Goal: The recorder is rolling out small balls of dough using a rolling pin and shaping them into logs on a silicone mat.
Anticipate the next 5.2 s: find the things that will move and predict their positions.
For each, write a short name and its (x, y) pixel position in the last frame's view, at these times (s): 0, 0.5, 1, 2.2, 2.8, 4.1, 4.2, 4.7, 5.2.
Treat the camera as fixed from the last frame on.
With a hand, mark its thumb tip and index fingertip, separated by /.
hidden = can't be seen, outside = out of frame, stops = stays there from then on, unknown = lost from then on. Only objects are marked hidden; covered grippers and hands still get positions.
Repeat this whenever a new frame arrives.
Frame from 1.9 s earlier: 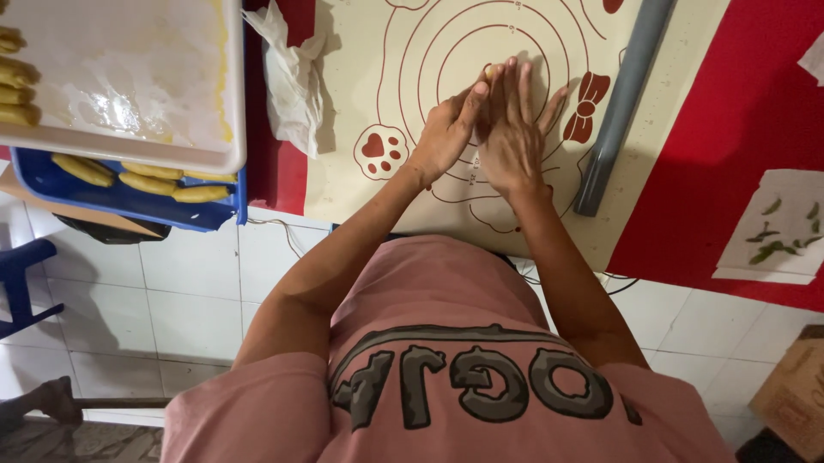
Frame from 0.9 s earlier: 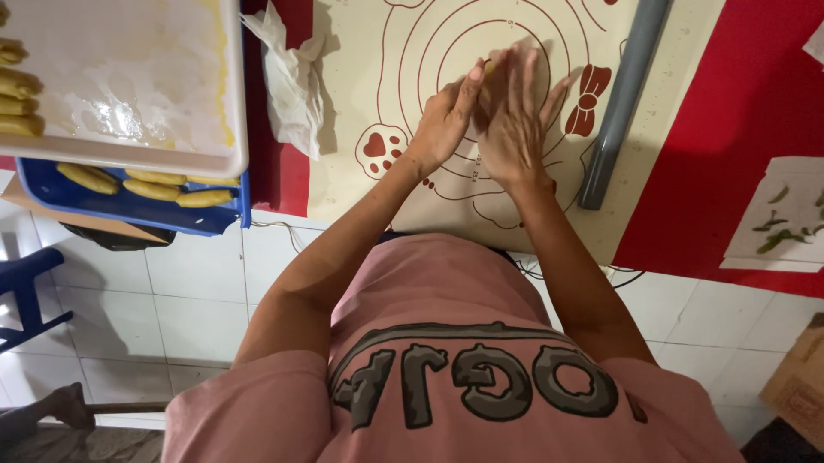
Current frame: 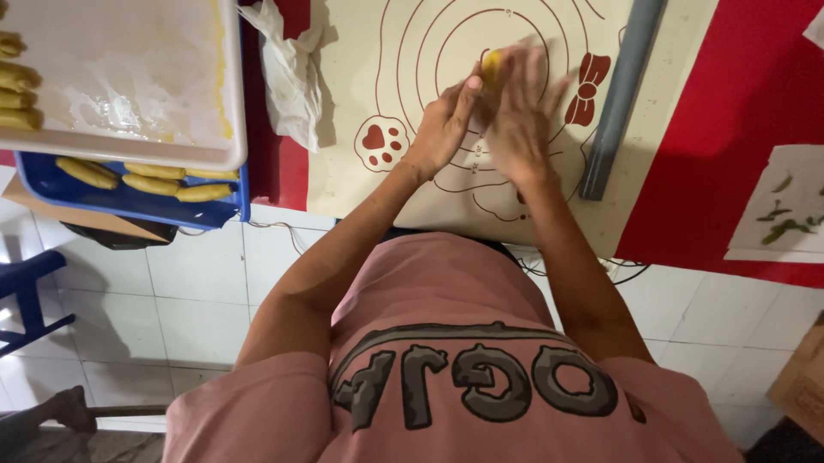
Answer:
gray rolling pin: (623, 85) (619, 76) (530, 65) (526, 100) (546, 53) (530, 100) (526, 107) (523, 125) (539, 86)
piece of yellow dough: (492, 64) (497, 64) (495, 75) (495, 84) stops
left hand: (477, 83)/(477, 67) (501, 126)/(507, 79) (499, 27)/(480, 3) (477, 113)/(485, 64) (503, 33)/outside (485, 109)/(491, 60) (483, 124)/(489, 75) (478, 153)/(484, 109) (495, 98)/(506, 53)
right hand: (476, 96)/(512, 51) (596, 94)/(635, 65) (539, 76)/(540, 39) (540, 105)/(536, 71) (538, 48)/outside (527, 122)/(524, 86) (526, 135)/(521, 99) (525, 131)/(521, 100) (529, 88)/(545, 43)

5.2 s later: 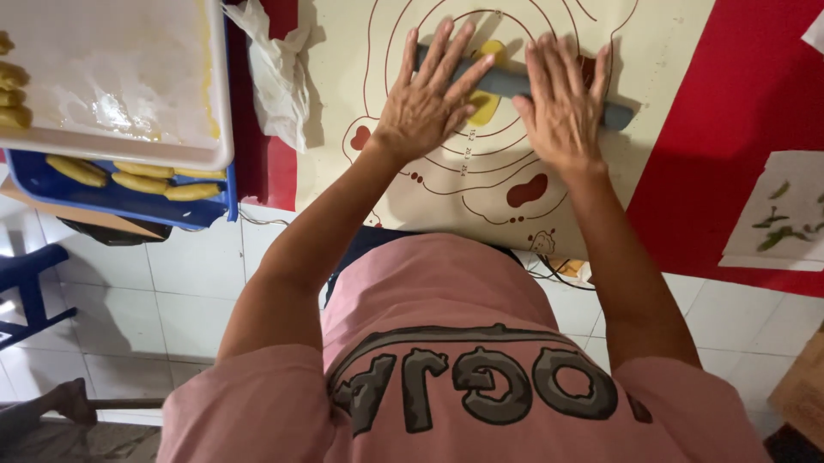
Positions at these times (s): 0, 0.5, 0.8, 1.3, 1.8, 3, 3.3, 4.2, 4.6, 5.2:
gray rolling pin: (523, 87) (538, 48) (543, 47) (530, 63) (517, 99) (501, 149) (518, 98) (507, 121) (499, 144) (491, 160)
left hand: (480, 100)/(492, 54) (499, 30)/outside (503, 14)/outside (489, 49)/outside (465, 125)/(475, 75) (451, 172)/(459, 136) (467, 86)/(486, 25) (435, 172)/(461, 115) (427, 179)/(459, 139) (419, 183)/(450, 159)
right hand: (516, 89)/(533, 44) (539, 9)/outside (538, 55)/(538, 17) (516, 80)/(526, 23) (525, 133)/(513, 93) (515, 162)/(507, 141) (529, 105)/(533, 73) (533, 151)/(526, 119) (508, 160)/(513, 128) (516, 177)/(496, 160)

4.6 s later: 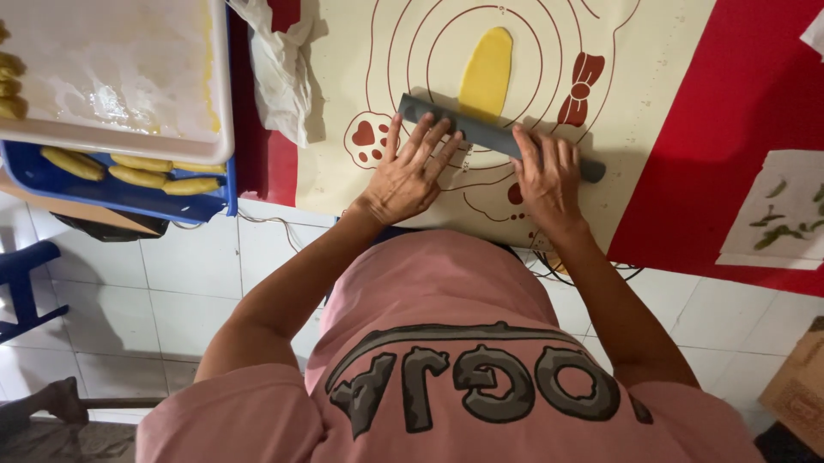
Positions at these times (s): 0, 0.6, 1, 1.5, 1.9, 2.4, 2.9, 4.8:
gray rolling pin: (501, 139) (493, 154) (507, 106) (528, 55) (541, 25) (512, 116) (524, 90) (547, 38)
left hand: (429, 173)/(461, 132) (420, 177)/(452, 152) (450, 138)/(466, 98) (489, 52)/outside outside (458, 141)/(472, 95) (484, 84)/(488, 29) unknown
right hand: (509, 155)/(515, 122) (517, 172)/(498, 155) (529, 119)/(518, 96) (522, 95)/(526, 53) (539, 41)/outside (516, 125)/(522, 92) (510, 108)/(532, 60) (537, 47)/(535, 6)

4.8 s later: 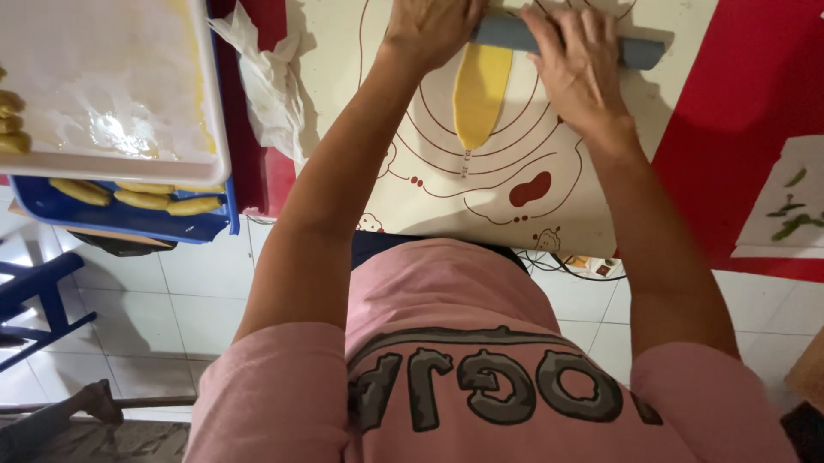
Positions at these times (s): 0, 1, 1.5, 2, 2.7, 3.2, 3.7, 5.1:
gray rolling pin: (543, 37) (514, 120) (502, 159) (504, 126) (528, 71) (540, 49) (553, 24) (492, 167)
right hand: (534, 46)/(528, 5) (507, 129)/(522, 83) (505, 176)/(503, 147) (520, 133)/(512, 108) (519, 94)/(520, 64) unknown

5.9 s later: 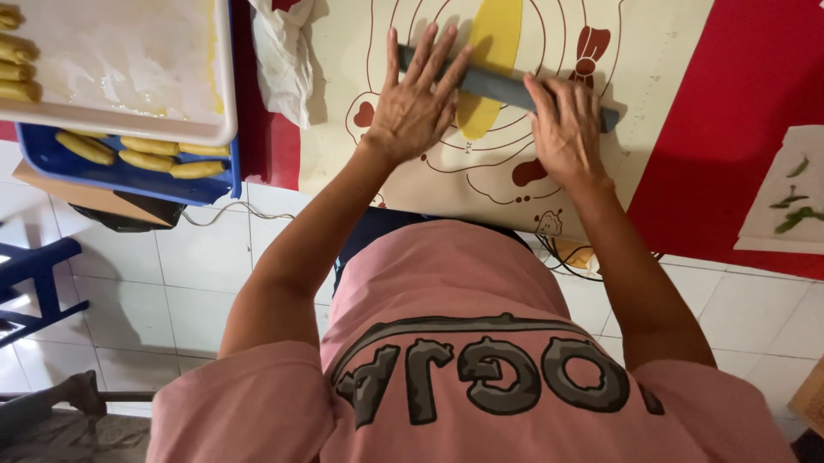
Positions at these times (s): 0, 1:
gray rolling pin: (506, 89) (490, 155)
left hand: (458, 93)/(468, 44) (440, 170)/(457, 135)
right hand: (533, 105)/(532, 72) (517, 174)/(507, 161)

